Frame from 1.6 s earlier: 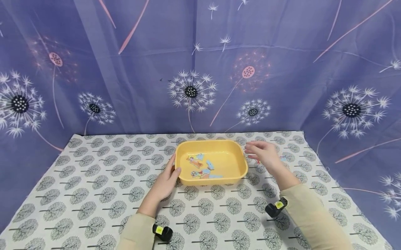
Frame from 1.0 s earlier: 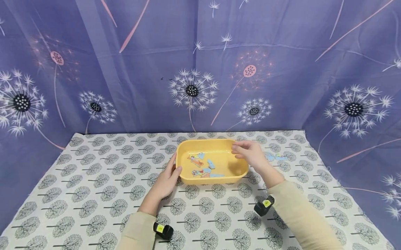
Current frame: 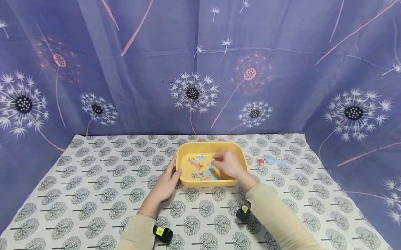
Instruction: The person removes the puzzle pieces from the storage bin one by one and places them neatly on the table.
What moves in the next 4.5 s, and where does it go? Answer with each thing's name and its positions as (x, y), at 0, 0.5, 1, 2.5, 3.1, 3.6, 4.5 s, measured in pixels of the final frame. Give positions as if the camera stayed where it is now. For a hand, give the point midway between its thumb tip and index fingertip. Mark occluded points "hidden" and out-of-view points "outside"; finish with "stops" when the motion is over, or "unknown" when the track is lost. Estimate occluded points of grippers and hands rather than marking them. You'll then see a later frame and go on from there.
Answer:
small light blue puzzle piece: (211, 167) (210, 165) (210, 165) (214, 156) (227, 151) (237, 151) (262, 153)
right hand: (214, 160) (214, 169) (213, 169) (219, 157) (231, 150) (242, 150) (268, 152)

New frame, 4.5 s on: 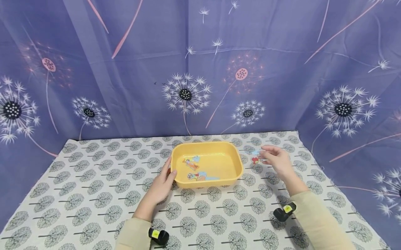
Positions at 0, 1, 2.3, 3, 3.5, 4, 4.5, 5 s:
small light blue puzzle piece: (256, 152) (282, 152) (288, 157) stops
right hand: (262, 150) (287, 152) (297, 153) (294, 151) (275, 145) (256, 145) (241, 145) (228, 149)

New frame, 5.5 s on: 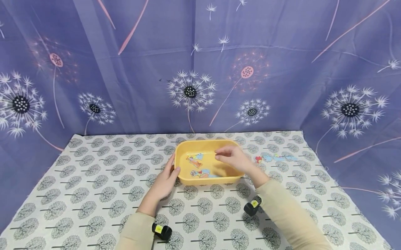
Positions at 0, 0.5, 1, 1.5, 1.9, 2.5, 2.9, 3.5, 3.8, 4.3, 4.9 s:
orange puzzle piece: (204, 176) (204, 176) (204, 176) (204, 168) (204, 165) (211, 158) (219, 152) (239, 151) (250, 152) (265, 155) (285, 154)
right hand: (218, 155) (208, 164) (206, 173) (208, 169) (210, 164) (216, 157) (225, 151) (244, 146) (256, 147) (271, 149) (292, 151)

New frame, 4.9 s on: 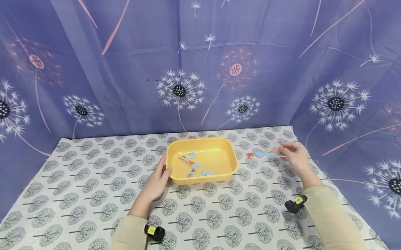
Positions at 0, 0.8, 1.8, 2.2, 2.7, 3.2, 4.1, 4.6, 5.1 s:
orange puzzle piece: (275, 149) (293, 153) stops
right hand: (282, 146) (299, 150) (302, 147) (290, 145) (273, 143) (256, 143) (223, 148) (207, 158) (205, 171)

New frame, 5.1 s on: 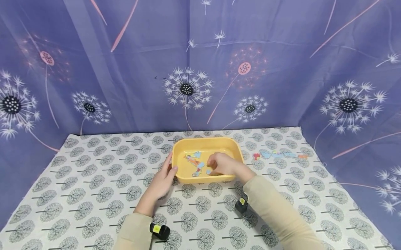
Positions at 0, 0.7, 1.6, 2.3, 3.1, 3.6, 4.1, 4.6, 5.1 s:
long light blue puzzle piece: (209, 172) (210, 163) (222, 153) (238, 154) (260, 157) (261, 163) stops
right hand: (211, 171) (211, 163) (226, 149) (246, 151) (267, 154) (270, 159) (270, 160) (275, 159) (274, 157)

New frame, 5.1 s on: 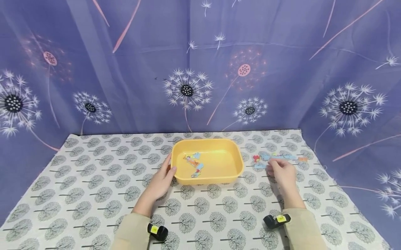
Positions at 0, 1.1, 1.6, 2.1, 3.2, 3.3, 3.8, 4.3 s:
multicolored cartoon puzzle piece: (198, 170) (198, 170) (198, 170) (197, 171) (202, 168) (204, 166) (210, 157) (225, 153)
right hand: (273, 159) (220, 153) (207, 161) (203, 165) (209, 162) (211, 160) (219, 152) (235, 149)

